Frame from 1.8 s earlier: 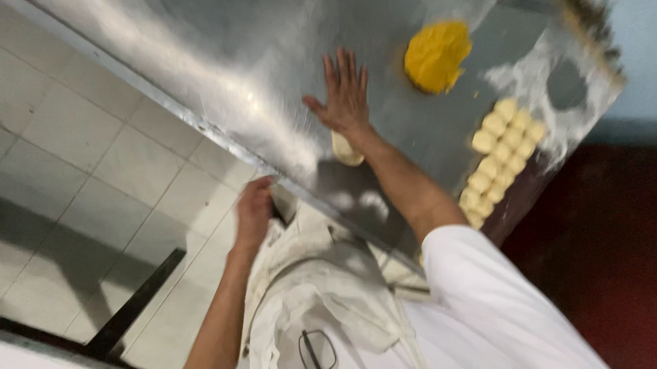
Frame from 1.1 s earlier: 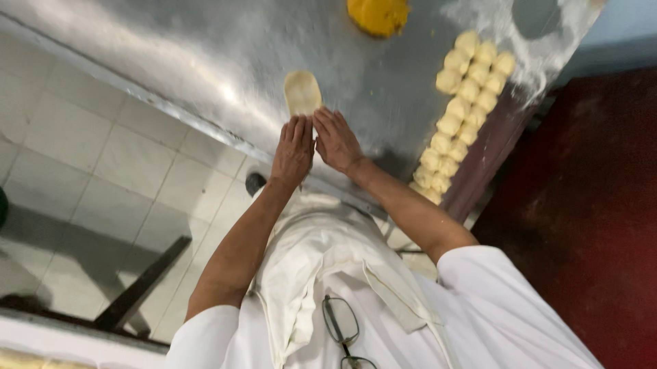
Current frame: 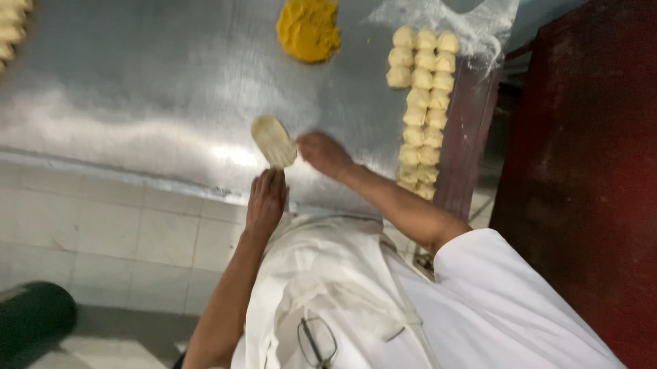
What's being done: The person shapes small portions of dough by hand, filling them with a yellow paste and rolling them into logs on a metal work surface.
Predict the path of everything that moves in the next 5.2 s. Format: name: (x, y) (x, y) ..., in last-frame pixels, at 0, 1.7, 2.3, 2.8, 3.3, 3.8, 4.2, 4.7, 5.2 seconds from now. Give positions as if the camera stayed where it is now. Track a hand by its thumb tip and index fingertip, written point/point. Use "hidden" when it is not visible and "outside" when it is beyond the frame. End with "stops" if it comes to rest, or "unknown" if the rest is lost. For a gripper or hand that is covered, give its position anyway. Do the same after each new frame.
pale dough piece: (274, 141) (264, 123) (240, 152) (241, 145) (241, 139) (243, 151) (244, 155) (248, 158) (254, 151)
small lump of yellow paste: hidden (303, 58) (227, 145) (235, 135) (235, 133) (240, 141) (238, 147) (241, 149) (247, 143)
left hand: (287, 188)/(280, 169) (232, 210)/(228, 200) (229, 156)/(213, 139) (232, 141)/(224, 129) (200, 171)/(192, 160) (240, 154)/(234, 138) (231, 149)/(210, 130) (234, 153)/(228, 147) (219, 154)/(221, 154)
right hand: (305, 153)/(297, 145) (315, 62)/(308, 59) (237, 142)/(236, 137) (246, 146)/(240, 129) (272, 101)/(272, 96) unknown

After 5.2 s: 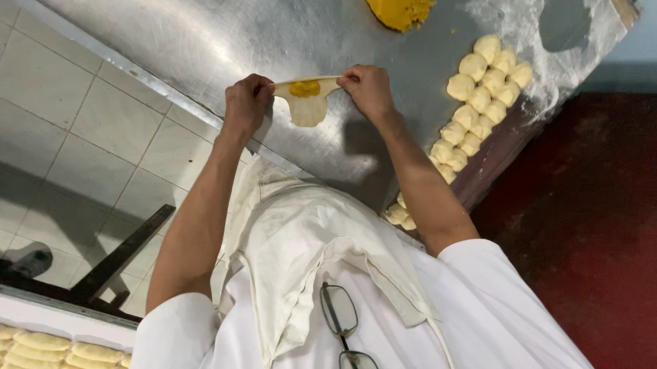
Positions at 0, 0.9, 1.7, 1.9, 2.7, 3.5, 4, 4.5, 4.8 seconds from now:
pale dough piece: (307, 100) (314, 103) (314, 97) (314, 99) (311, 94) (319, 94) (327, 110) (349, 106) (362, 57)
left hand: (271, 86)/(271, 86) (303, 95)/(303, 76) (301, 93)/(302, 76) (308, 94)/(303, 82) (305, 95)/(300, 71) (314, 106)/(312, 79) (317, 118)/(318, 98) (328, 124)/(329, 106) (288, 157)/(284, 139)
right hand: (335, 81)/(338, 78) (313, 91)/(309, 73) (316, 95)/(314, 76) (311, 95)/(321, 83) (312, 97)/(315, 75) (320, 110)/(320, 85) (329, 120)/(329, 99) (354, 133)/(358, 110) (340, 34)/outside

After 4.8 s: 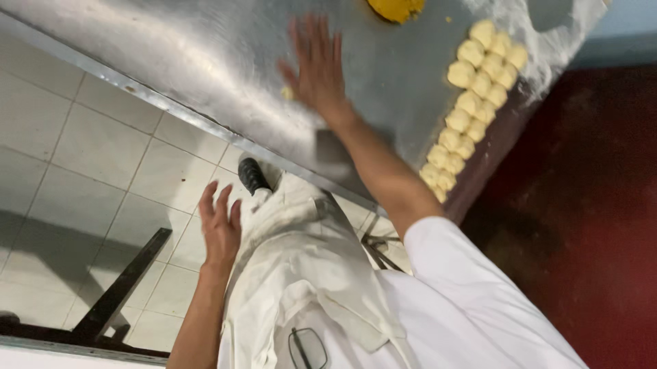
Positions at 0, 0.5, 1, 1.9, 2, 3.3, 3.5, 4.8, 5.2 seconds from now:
pale dough piece: (303, 90) (287, 107) (252, 112) outside outside hidden hidden hidden hidden
pale dough piece: (461, 74) (461, 74) (461, 74) (461, 74) (461, 74) (297, 89) (252, 63) (237, 36) (207, 21)
left hand: (239, 200)/(230, 184) (224, 191)/(213, 176) (198, 158)/(197, 146) outside outside (117, 126)/(127, 121) (130, 123)/(138, 117) (160, 104)/(153, 85) (213, 66)/(208, 38)
right hand: (277, 69)/(290, 26) (273, 117)/(276, 76) (250, 131)/(245, 103) (306, 111)/(312, 97) (318, 127)/(323, 117) (294, 93)/(298, 76) (260, 102)/(255, 76) outside (222, 21)/(219, 5)

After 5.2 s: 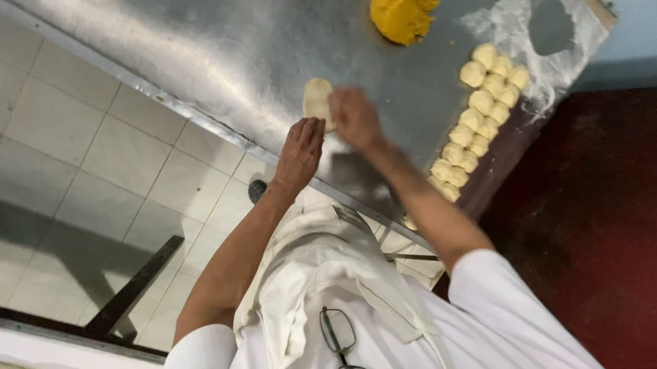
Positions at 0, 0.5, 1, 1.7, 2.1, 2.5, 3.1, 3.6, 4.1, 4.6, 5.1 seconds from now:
pale dough piece: (317, 104) (323, 97) (324, 118) (324, 127) (324, 127) (324, 127) (324, 127) (320, 126) (330, 116) (330, 116) (319, 123)
small lump of yellow paste: hidden hidden hidden hidden (437, 30) (445, 67) (315, 101) (320, 107) (325, 97) (325, 97) (319, 103)
left hand: (319, 141)/(320, 119) (325, 155)/(325, 130) (326, 177)/(332, 162) (267, 256)/(261, 257) (270, 248)/(263, 249) (248, 226)/(244, 223) (289, 123)/(292, 109) (317, 113)/(321, 93) (290, 144)/(280, 124) (280, 141)/(275, 124) (313, 107)/(317, 96)
right hand: (326, 101)/(326, 88) (334, 153)/(332, 130) (347, 154)/(345, 145) (458, 18)/outside (460, 29)/(466, 18) (472, 69)/(465, 66) (321, 109)/(323, 97) (392, 58)/(398, 55) (423, 19)/(432, 4) (358, 96)/(354, 93) (331, 96)/(331, 91)

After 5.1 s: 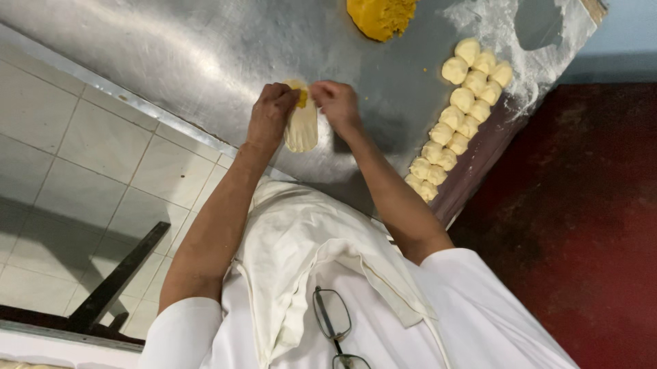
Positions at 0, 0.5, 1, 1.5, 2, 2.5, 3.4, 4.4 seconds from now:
left hand: (295, 101)/(299, 90) (292, 101)/(280, 65) (291, 111)/(293, 94) (271, 101)/(268, 101) (294, 101)/(285, 94) (299, 109)/(294, 97) (303, 99)/(290, 79) (303, 113)/(296, 87)
right hand: (313, 91)/(313, 86) (313, 90)/(313, 67) (313, 104)/(311, 90) (328, 96)/(332, 92) (301, 103)/(310, 89) (307, 108)/(310, 98) (306, 98)/(312, 80) (306, 115)/(309, 93)

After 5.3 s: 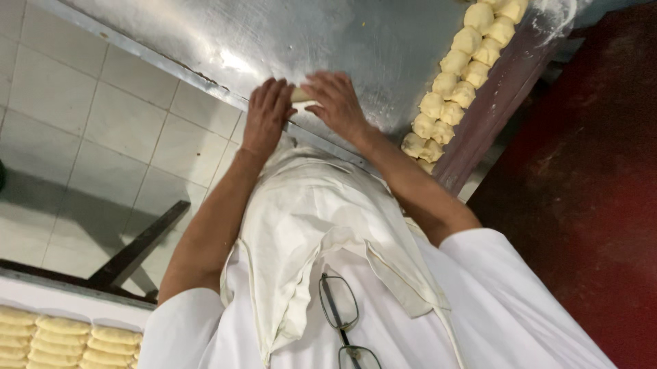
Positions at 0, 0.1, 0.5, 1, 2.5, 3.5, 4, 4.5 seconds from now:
pale dough piece: (300, 94) (303, 100) (323, 88) (316, 13) outside hidden hidden hidden
pale dough piece: (461, 19) (461, 19) (461, 19) (461, 19) (461, 19) outside (426, 16) (275, 14)
left hand: (294, 107)/(289, 82) (297, 110)/(293, 88) (304, 105)/(305, 83) (226, 172)/(216, 158) outside (322, 193)/(343, 198) (182, 124)/(196, 117) (162, 141)/(170, 130)
right hand: (307, 106)/(303, 83) (308, 107)/(306, 87) (335, 105)/(334, 83) outside (310, 91)/(316, 79) (418, 12)/(452, 1) (408, 30)/(428, 20) (283, 33)/(289, 0)

